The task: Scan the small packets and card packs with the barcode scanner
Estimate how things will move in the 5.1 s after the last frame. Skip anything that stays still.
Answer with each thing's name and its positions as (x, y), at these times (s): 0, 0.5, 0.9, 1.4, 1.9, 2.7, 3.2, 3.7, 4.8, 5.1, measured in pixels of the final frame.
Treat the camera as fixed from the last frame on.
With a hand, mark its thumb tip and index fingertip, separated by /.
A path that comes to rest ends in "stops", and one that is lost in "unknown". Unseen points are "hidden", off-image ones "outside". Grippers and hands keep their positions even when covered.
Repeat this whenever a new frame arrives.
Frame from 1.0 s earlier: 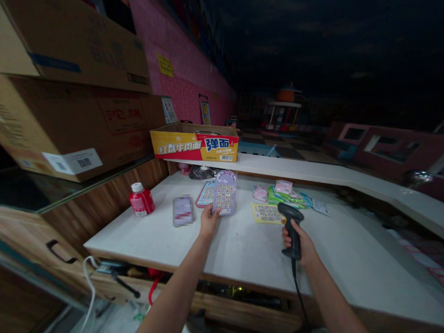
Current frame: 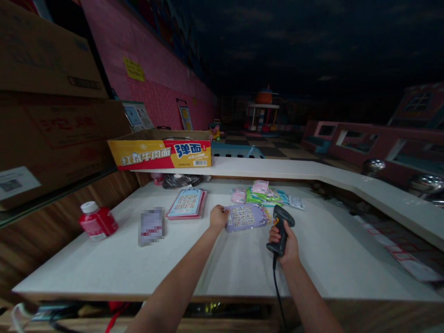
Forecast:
black barcode scanner: (281, 228) (281, 229) (281, 229) (281, 232) (281, 231) (260, 237) (222, 253) (218, 247) (269, 232) (269, 232)
light blue card pack: (187, 203) (187, 203) (187, 203) (190, 203) (184, 205) (196, 201) (196, 202) (195, 201) (226, 214) (240, 218)
left hand: (228, 209)/(226, 210) (244, 228)/(243, 220) (244, 226)/(243, 218) (186, 210)/(174, 208) (180, 210)/(168, 209) (188, 219)/(190, 213) (188, 220)/(190, 214) (188, 219)/(190, 214) (213, 211)/(210, 210) (230, 207)/(225, 205)
right hand: (283, 221)/(279, 225) (282, 221)/(279, 225) (282, 222)/(279, 226) (281, 225)/(278, 225) (281, 225)/(278, 226) (255, 227)/(252, 232) (211, 253)/(219, 257) (207, 243)/(215, 247) (273, 227)/(258, 230) (273, 226)/(258, 229)

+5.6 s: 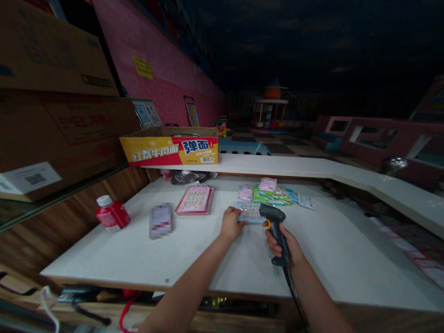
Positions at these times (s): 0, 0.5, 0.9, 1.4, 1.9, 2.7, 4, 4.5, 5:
pink card pack: (195, 199) (195, 199) (196, 200) (194, 200) (195, 201) (199, 193) (198, 198) (224, 214) (252, 211)
left hand: (245, 223)/(243, 215) (215, 206)/(215, 203) (191, 209)/(179, 207) (188, 210)/(177, 206) (190, 210)/(182, 211) (199, 211)/(197, 209) (199, 211)/(199, 208) (209, 203)/(210, 206) (240, 205)/(237, 205)
right hand: (279, 223)/(264, 227) (278, 225)/(264, 228) (277, 226)/(265, 228) (277, 225)/(265, 228) (277, 225)/(265, 228) (269, 226)/(259, 229) (271, 220)/(265, 225) (283, 218)/(274, 221) (283, 218)/(274, 221)

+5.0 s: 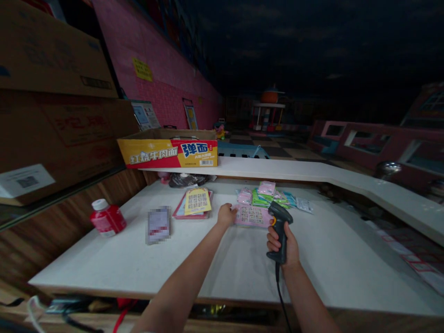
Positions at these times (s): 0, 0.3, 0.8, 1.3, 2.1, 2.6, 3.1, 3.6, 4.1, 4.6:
black barcode scanner: (280, 229) (279, 229) (279, 230) (278, 231) (265, 236) (228, 244) (228, 243) (224, 239) (267, 235) (283, 230)
yellow card pack: (198, 201) (198, 201) (198, 201) (200, 207) (201, 199) (199, 201) (199, 201) (199, 199) (202, 199) (212, 201)
left hand: (239, 208)/(236, 209) (246, 225)/(242, 217) (219, 210)/(216, 206) (198, 217)/(182, 212) (196, 217)/(197, 215) (194, 219)/(195, 217) (194, 220)/(195, 218) (195, 218)/(195, 216) (198, 216)/(195, 216) (204, 215)/(202, 213)
right hand: (284, 222)/(275, 225) (283, 221)/(274, 226) (282, 223)/(272, 226) (281, 225)/(273, 228) (263, 228)/(257, 233) (216, 241)/(223, 244) (217, 239)/(224, 247) (213, 235)/(221, 241) (265, 226)/(257, 228) (287, 224)/(277, 224)

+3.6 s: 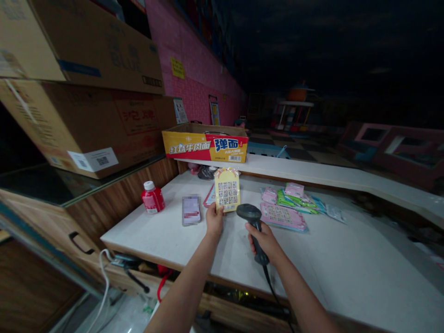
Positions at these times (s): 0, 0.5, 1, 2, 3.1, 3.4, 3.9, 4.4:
black barcode scanner: (254, 228) (297, 232) (314, 231) (316, 230) (313, 232) (312, 232) (312, 232) (300, 234)
yellow card pack: (228, 190) (231, 190) (244, 192) (283, 214) stops
light blue card pack: hidden hidden (221, 191) (221, 191) (224, 193) (226, 195) (232, 200) (232, 191)
left hand: (224, 206)/(223, 205) (227, 205)/(223, 204) (234, 204)/(231, 202) (270, 224)/(264, 211) (231, 209)/(227, 202) (224, 205)/(216, 204) (231, 208)/(225, 207) (227, 206)/(224, 206)
right hand: (245, 223)/(250, 231) (296, 223)/(286, 224) (320, 225)/(307, 224) (322, 224)/(310, 224) (316, 226)/(306, 225) (316, 226)/(306, 226) (316, 227)/(305, 225) (299, 224)/(290, 226)

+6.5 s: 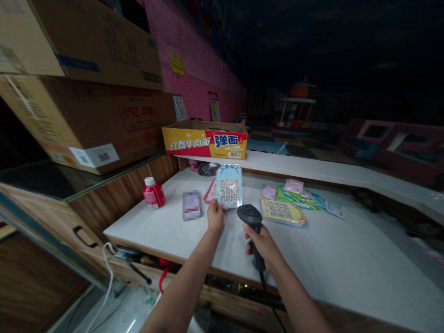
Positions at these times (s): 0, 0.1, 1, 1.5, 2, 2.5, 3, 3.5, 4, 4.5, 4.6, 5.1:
black barcode scanner: (253, 230) (255, 230) (317, 222) (314, 221) (314, 223) (313, 224) (313, 224) (300, 226) (264, 233) (268, 229) (281, 225) (316, 223)
light blue card pack: (230, 187) (229, 186) (273, 201) (284, 205) (284, 207) (282, 209) stops
pink card pack: (211, 191) (211, 191) (211, 191) (211, 191) (211, 191) (218, 193) (220, 195) (228, 188) (229, 189) (228, 188) (228, 190) (239, 201)
left hand: (224, 202)/(222, 202) (225, 201)/(222, 201) (249, 192)/(247, 200) (269, 214)/(266, 203) (265, 213)/(265, 206) (228, 204)/(223, 199) (223, 203)/(216, 199) (227, 203)/(225, 199) (226, 204)/(224, 199) (226, 203)/(223, 199) (227, 203)/(221, 199) (229, 200)/(224, 198)
right hand: (242, 223)/(248, 229) (246, 222)/(250, 226) (328, 217)/(308, 214) (326, 215)/(305, 212) (323, 218)/(306, 214) (322, 219)/(304, 214) (322, 220)/(304, 214) (304, 218)/(291, 219) (256, 230)/(257, 233) (264, 222)/(261, 227) (278, 218)/(272, 222) (323, 218)/(311, 219)

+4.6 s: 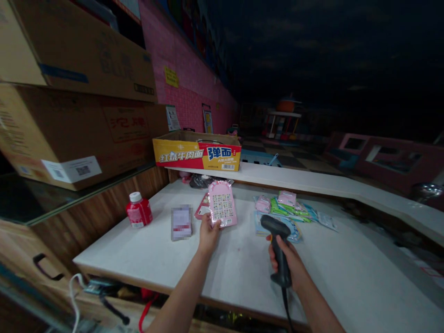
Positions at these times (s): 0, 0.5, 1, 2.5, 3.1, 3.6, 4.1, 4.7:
black barcode scanner: (278, 242) (313, 239) (320, 240) (310, 242) (290, 245) (274, 247) (303, 238) (324, 242)
pink card pack: (222, 203) (244, 216) (282, 220) stops
red card pack: (203, 205) (203, 205) (203, 205) (219, 209) (228, 203) (229, 203) (229, 203) (255, 222)
left hand: (221, 219)/(215, 214) (223, 216)/(219, 213) (254, 207)/(252, 208) (219, 218)/(209, 211) (221, 214)/(220, 215) (221, 216)/(221, 215) (223, 213)/(220, 212) (247, 203)/(246, 211)
right hand: (276, 235)/(269, 239) (321, 233)/(308, 235) (329, 234)/(315, 233) (316, 236)/(306, 236) (289, 234)/(281, 239) (267, 238)/(266, 246) (302, 230)/(294, 236) (333, 238)/(320, 239)

